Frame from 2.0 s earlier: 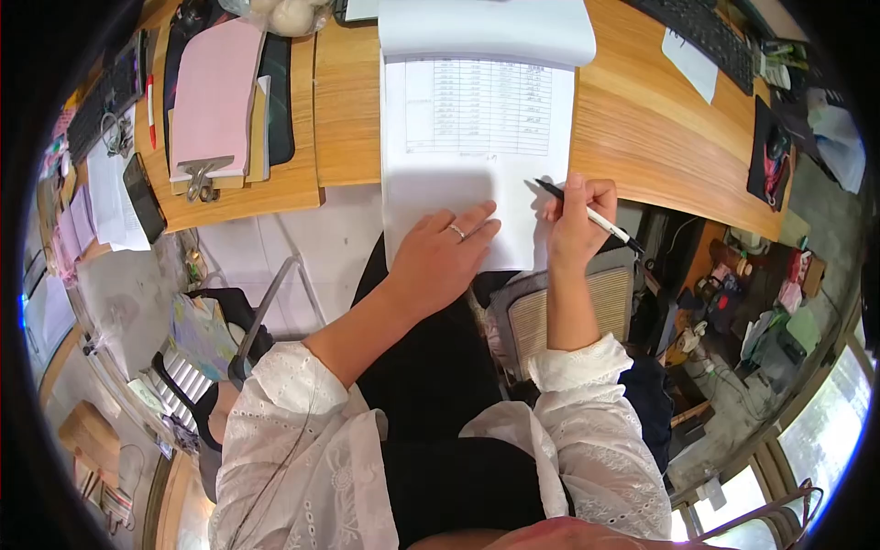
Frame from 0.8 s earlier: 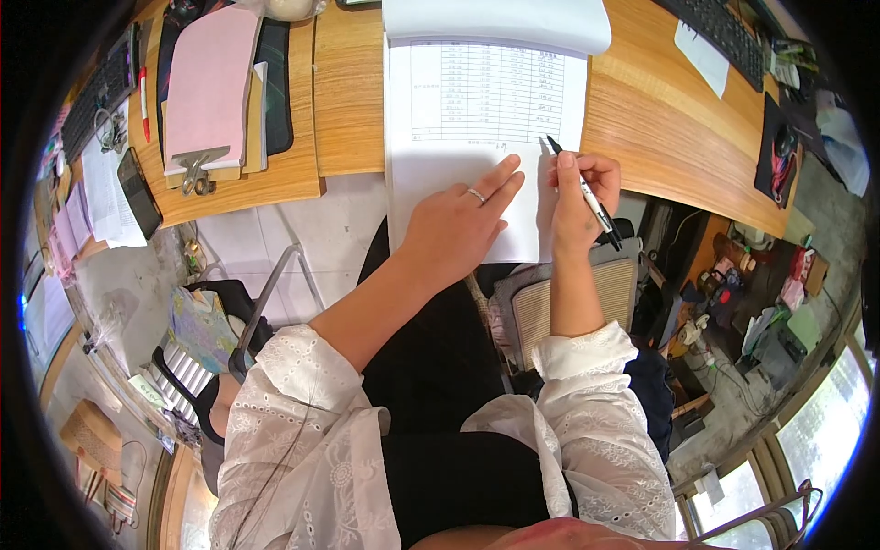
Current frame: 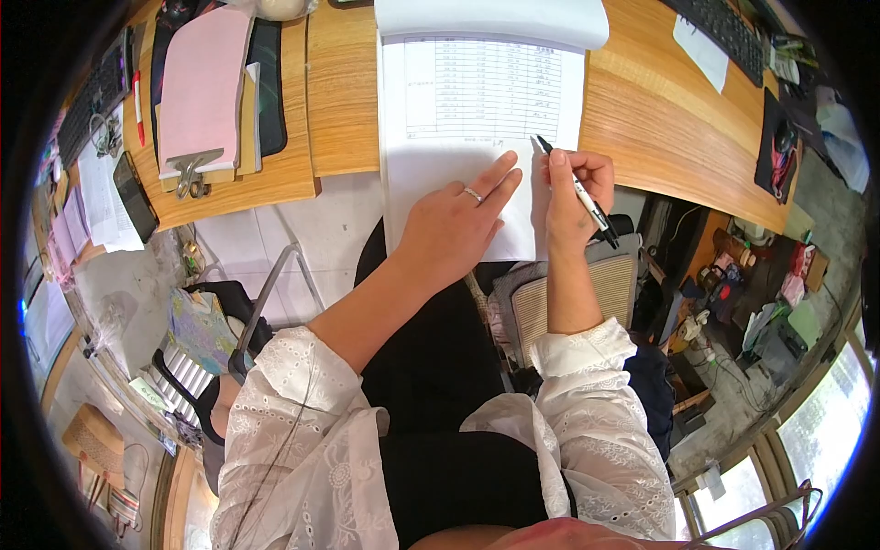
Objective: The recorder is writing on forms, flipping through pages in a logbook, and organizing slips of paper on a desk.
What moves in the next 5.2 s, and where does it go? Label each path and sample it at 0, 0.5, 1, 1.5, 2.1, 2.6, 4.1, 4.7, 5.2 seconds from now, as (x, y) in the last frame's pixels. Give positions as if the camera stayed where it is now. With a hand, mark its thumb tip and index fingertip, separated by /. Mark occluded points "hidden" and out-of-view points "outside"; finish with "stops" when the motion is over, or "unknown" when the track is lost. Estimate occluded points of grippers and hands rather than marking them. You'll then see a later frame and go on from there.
black and white pen: (579, 190) (577, 191) (575, 192) (576, 189) (570, 182) (569, 182) (558, 182) (571, 185) (567, 183)
right hand: (555, 155)/(567, 159) (554, 156)/(566, 160) (552, 156)/(564, 160) (550, 145)/(558, 170) (546, 141)/(553, 168) (544, 140)/(553, 168) (533, 136)/(543, 166) (547, 143)/(554, 168) (542, 141)/(551, 170)

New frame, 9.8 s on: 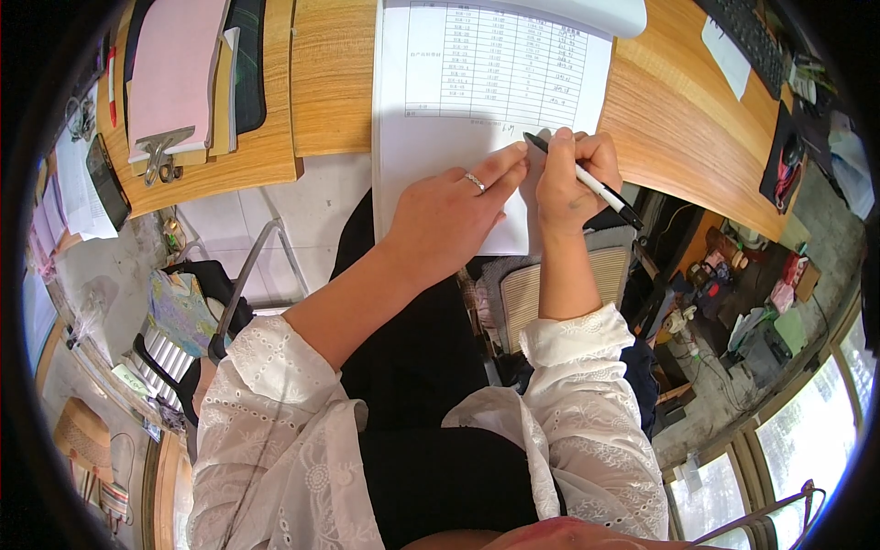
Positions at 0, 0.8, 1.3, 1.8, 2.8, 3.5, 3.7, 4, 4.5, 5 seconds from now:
black and white pen: (584, 178) (584, 179) (587, 180) (586, 180) (587, 182) (592, 179) (627, 174) (617, 248) (566, 240) (597, 226)

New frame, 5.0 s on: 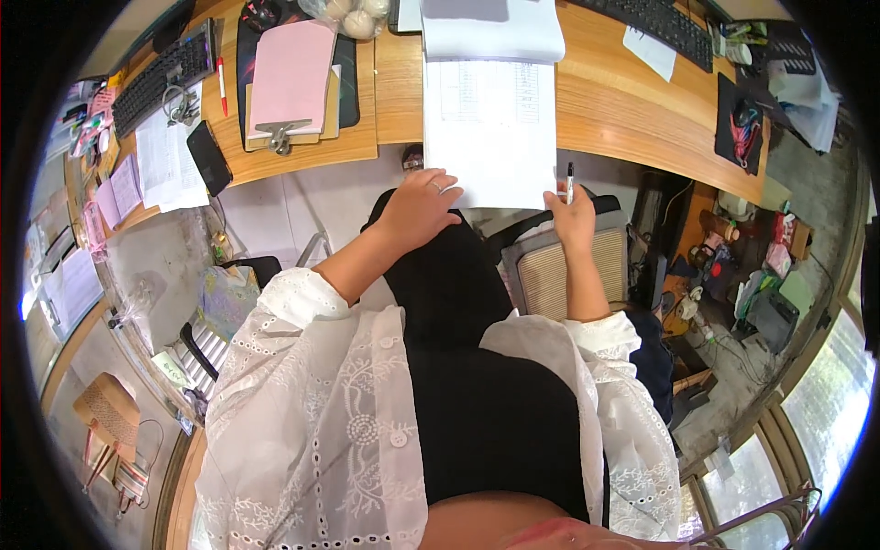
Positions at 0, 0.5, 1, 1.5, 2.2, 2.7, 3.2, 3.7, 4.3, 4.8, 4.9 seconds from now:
black and white pen: (569, 184) (616, 166) (577, 192) (567, 198) (604, 171) (625, 113) hidden hidden (591, 148) (574, 55) (533, 42)
clipboard with white forms: (490, 126) (493, 124) (492, 124) (491, 130) (492, 129) (480, 117) (499, 128) (493, 120) (477, 124) (422, 95) (204, 113)
left hand: (453, 218)/(459, 191) (438, 170)/(471, 133) outside (431, 4)/outside (436, 18)/(443, 21) (444, 23)/(440, 5) (424, 160)/(438, 153) (488, 151)/(513, 120) (418, 115)/(403, 105) (297, 135)/(290, 151) (289, 139)/(286, 159)
right hand: (548, 193)/(559, 190) (600, 154)/(592, 160) (562, 192)/(556, 190) (549, 203)/(550, 202) (588, 176)/(582, 175) (603, 132)/(599, 140) (547, 205)/(542, 208) (539, 201)/(530, 211) (577, 147)/(580, 153) (556, 66)/(559, 58) (526, 53)/(524, 44)

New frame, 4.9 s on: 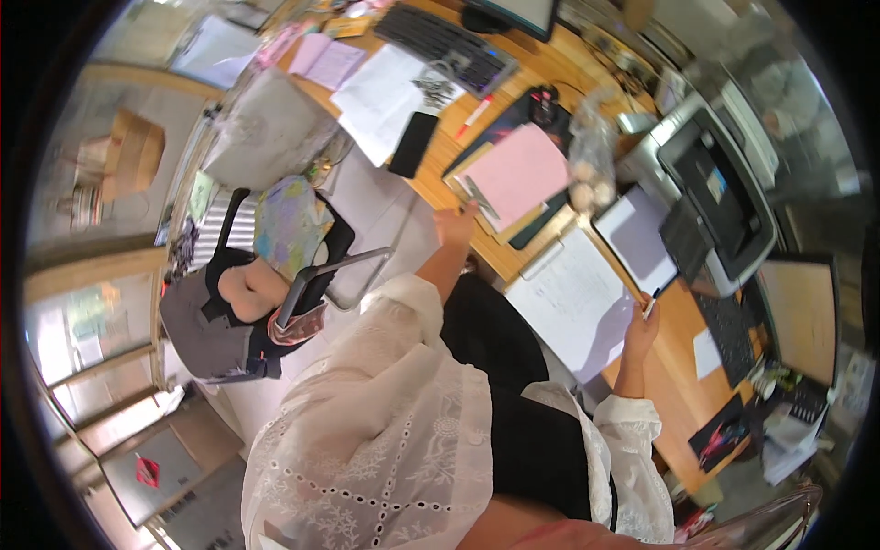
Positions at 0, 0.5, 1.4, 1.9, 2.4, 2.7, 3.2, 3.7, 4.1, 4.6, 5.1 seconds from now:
black and white pen: (650, 304) (587, 196) (386, 5) (376, 76) (347, 48) (341, 22) outside outside hidden hidden hidden
small clipboard with pink slips: (513, 177) (470, 143) outside outside outside outside stops
pastel gradient case: hidden (319, 28) (319, 28) (319, 28) (319, 28) (319, 28) (319, 28) (319, 28) (319, 28) (336, 25) (327, 4)
left hand: (476, 202)/(459, 209) (436, 142)/(426, 141) outside outside outside outside (297, 24)/(298, 18) (298, 51)/(301, 51) (319, 51)/(322, 53) (339, 37)/(340, 39) (331, 9)/(335, 14)
right hand: (640, 307)/(645, 300) (515, 162)/(529, 118) (371, 5)/(385, 7) (383, 58)/(385, 70) (354, 34)/(357, 44) (362, 2)/(348, 14) outside outside outside (349, 58)/(358, 49) (346, 83)/(353, 80)

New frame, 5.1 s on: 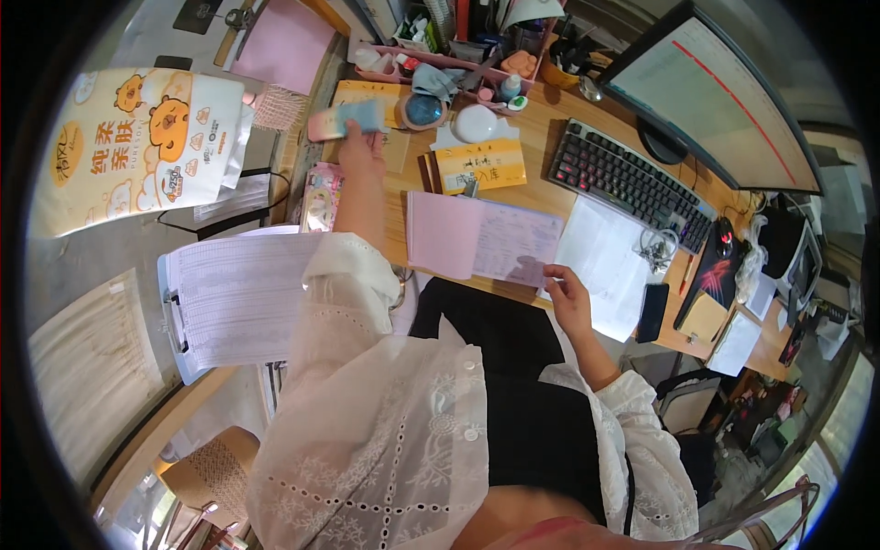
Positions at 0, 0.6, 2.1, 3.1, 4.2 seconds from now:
yellow-covered receipt booklet: (476, 166) (472, 166) (541, 240) (516, 233) (509, 244)
pad of pink-purple slips: (483, 239) (476, 241) (501, 271) stops
left hand: (354, 124)/(361, 129) (439, 178)/(426, 165) (485, 237)/(477, 210) (480, 237)/(480, 232) (428, 241)/(426, 229)
right hand: (548, 281)/(546, 269) (531, 214)/(540, 189) (577, 246)/(573, 237) (558, 249)/(541, 245) (556, 253)/(561, 234)

